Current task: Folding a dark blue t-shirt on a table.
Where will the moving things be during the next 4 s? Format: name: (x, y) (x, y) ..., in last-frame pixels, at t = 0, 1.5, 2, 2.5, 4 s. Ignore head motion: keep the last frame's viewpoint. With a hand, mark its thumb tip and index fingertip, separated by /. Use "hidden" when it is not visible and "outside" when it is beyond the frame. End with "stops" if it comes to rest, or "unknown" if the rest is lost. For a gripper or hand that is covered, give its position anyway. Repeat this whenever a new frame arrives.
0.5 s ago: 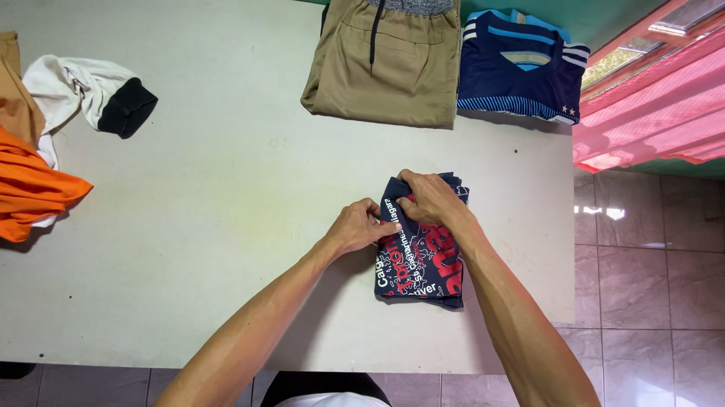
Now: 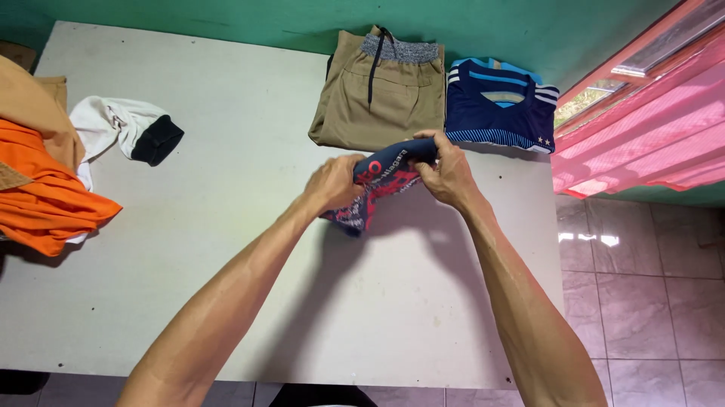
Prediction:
dark blue printed t-shirt: (381, 179) (362, 225) (361, 218) (360, 225) (483, 179)
left hand: (361, 190)/(365, 170) (306, 182)/(294, 162) (318, 180)/(299, 169) (342, 196)/(312, 190) (479, 150)/(455, 135)
right hand: (414, 163)/(419, 141) (406, 198)/(418, 175) (398, 190)/(424, 180) (390, 208)/(401, 210) (538, 172)/(536, 165)

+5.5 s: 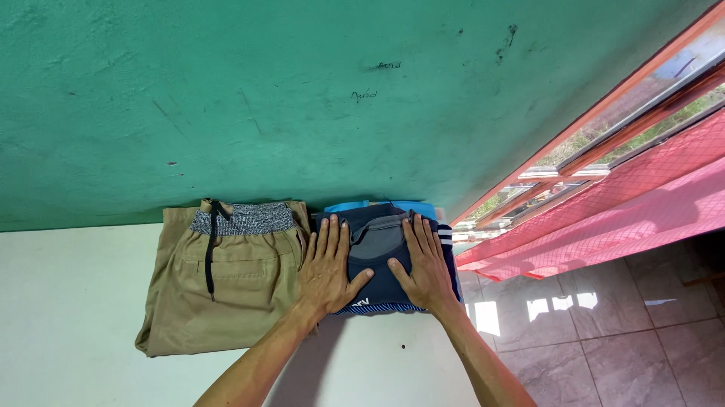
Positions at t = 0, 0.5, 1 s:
left hand: (373, 271)/(341, 222) (366, 270)/(341, 233) (355, 361)/(339, 313)
right hand: (390, 260)/(409, 219) (391, 264)/(407, 232) (398, 357)/(416, 317)

